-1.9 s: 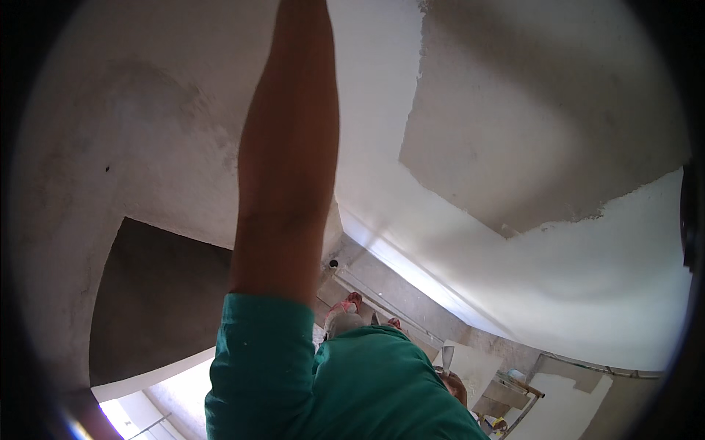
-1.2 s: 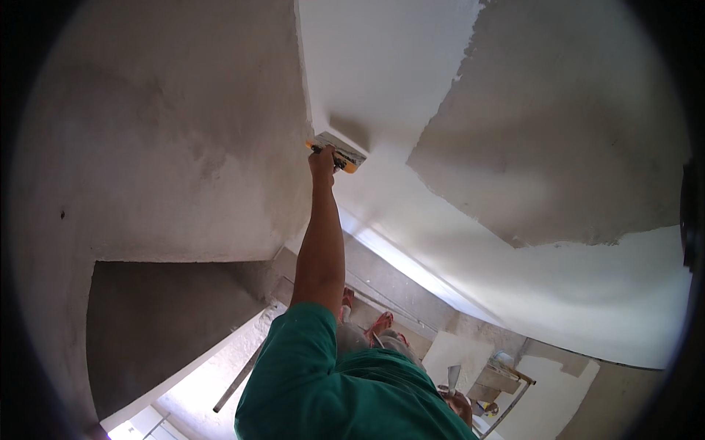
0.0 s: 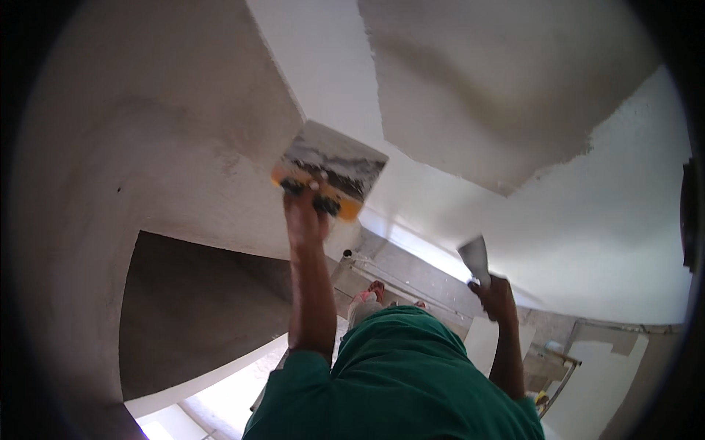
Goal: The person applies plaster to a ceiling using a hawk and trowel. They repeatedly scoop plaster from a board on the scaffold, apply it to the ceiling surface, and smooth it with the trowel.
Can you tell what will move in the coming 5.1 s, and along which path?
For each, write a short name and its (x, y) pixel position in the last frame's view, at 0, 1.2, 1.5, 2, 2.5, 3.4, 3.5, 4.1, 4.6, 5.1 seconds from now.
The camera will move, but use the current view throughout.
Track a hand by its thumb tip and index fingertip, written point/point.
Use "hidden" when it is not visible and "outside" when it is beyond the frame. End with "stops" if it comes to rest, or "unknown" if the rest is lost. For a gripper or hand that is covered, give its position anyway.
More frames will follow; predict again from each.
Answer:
wide steel trowel with orange and black grip: (329, 172) (388, 207) (345, 212) (304, 271) (382, 274) (408, 295) (407, 294) (438, 322) (513, 341) (516, 344)
metal putty knife: (476, 261) (437, 220) (443, 225) (485, 306) (457, 359) (421, 379) (417, 380) (406, 406) (419, 408) (477, 393)
left hand: (316, 181)/(307, 161) (370, 229)/(382, 206) (347, 220)/(344, 222) (305, 279)/(298, 277) (382, 268)/(379, 281) (400, 312)/(405, 297) (396, 311)/(402, 295) (433, 323)/(432, 320) (510, 340)/(508, 337) (518, 340)/(517, 343)
right hand: (470, 285)/(477, 288) (446, 245)/(449, 232) (441, 249)/(450, 242) (471, 318)/(472, 321) (447, 369)/(456, 367) (411, 383)/(420, 384) (407, 384)/(415, 385) (404, 403)/(404, 405) (422, 402)/(420, 404) (474, 389)/(471, 391)

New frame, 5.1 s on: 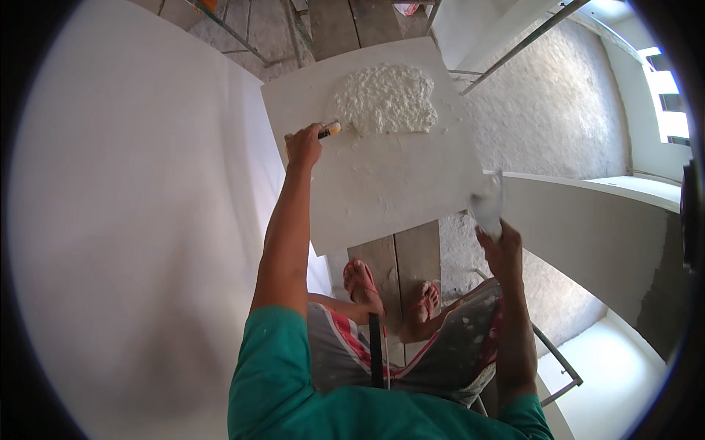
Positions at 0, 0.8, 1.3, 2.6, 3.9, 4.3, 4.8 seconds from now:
wide steel trowel with orange and black grip: (323, 131) (333, 132) (355, 161) (359, 164) (363, 164) (344, 153) (327, 137)
metal putty knife: (488, 206) (461, 159) (458, 156) (461, 156) (484, 160) (488, 158) (480, 181)
left hand: (312, 137)/(320, 129) (325, 138)/(328, 131) (361, 169)/(361, 155) (366, 172)/(371, 157) (369, 170)/(373, 154) (341, 165)/(346, 148) (322, 152)/(327, 136)
right hand: (481, 236)/(486, 230) (459, 185)/(464, 182) (457, 181)/(462, 177) (462, 182)/(466, 179) (485, 184)/(488, 183) (487, 173)/(490, 170) (472, 195)/(475, 194)

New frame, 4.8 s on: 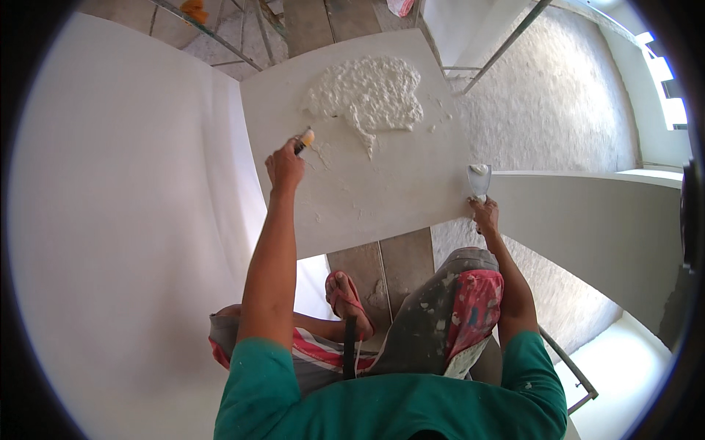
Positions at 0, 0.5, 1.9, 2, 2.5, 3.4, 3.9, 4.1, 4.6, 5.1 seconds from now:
wide steel trowel with orange and black grip: (302, 142) (336, 139) (352, 158) (328, 159) (318, 142) (313, 137) (329, 146) (304, 133) (341, 150) (287, 127)
metal putty knife: (479, 183) (484, 179) (437, 146) (432, 145) (386, 151) (436, 132) (422, 136) (405, 140) (395, 139) (399, 146)
left hand: (297, 158)/(302, 141) (329, 150)/(334, 142) (339, 168)/(343, 160) (323, 167)/(327, 155) (321, 155)/(316, 139) (312, 145)/(320, 137) (320, 158)/(323, 151) (302, 146)/(301, 132) (329, 165)/(349, 144) (273, 139)/(274, 128)
right hand: (471, 199)/(475, 198) (475, 199)/(479, 195) (439, 177)/(446, 171) (437, 178)/(443, 171) (404, 184)/(406, 168) (443, 168)/(449, 152) (433, 171)/(438, 153) (420, 173)/(425, 152) (409, 172)/(410, 148) (417, 175)/(418, 153)

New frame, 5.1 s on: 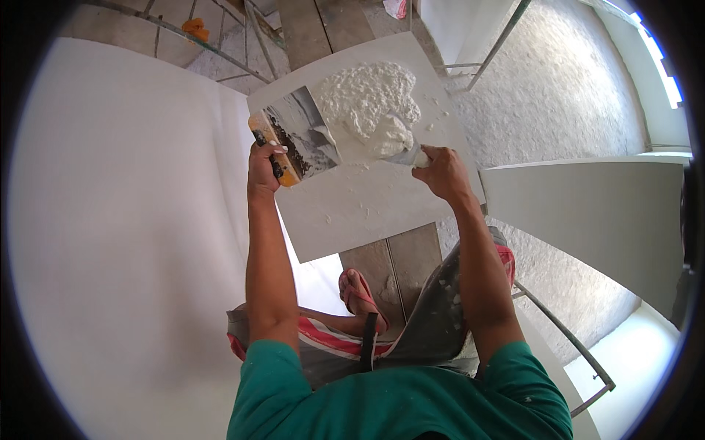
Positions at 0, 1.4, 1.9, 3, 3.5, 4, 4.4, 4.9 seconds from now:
wide steel trowel with orange and black grip: (293, 136) (348, 152) (283, 157) hidden hidden hidden hidden hidden
metal putty knife: (398, 145) (394, 141) (414, 132) hidden hidden hidden hidden hidden
left hand: (280, 148)/(281, 138) (346, 171)/(348, 153) (287, 167)/(284, 160) unknown
right hand: (417, 171)/(416, 150) (413, 170)/(416, 156) (424, 166)/(430, 156) unknown

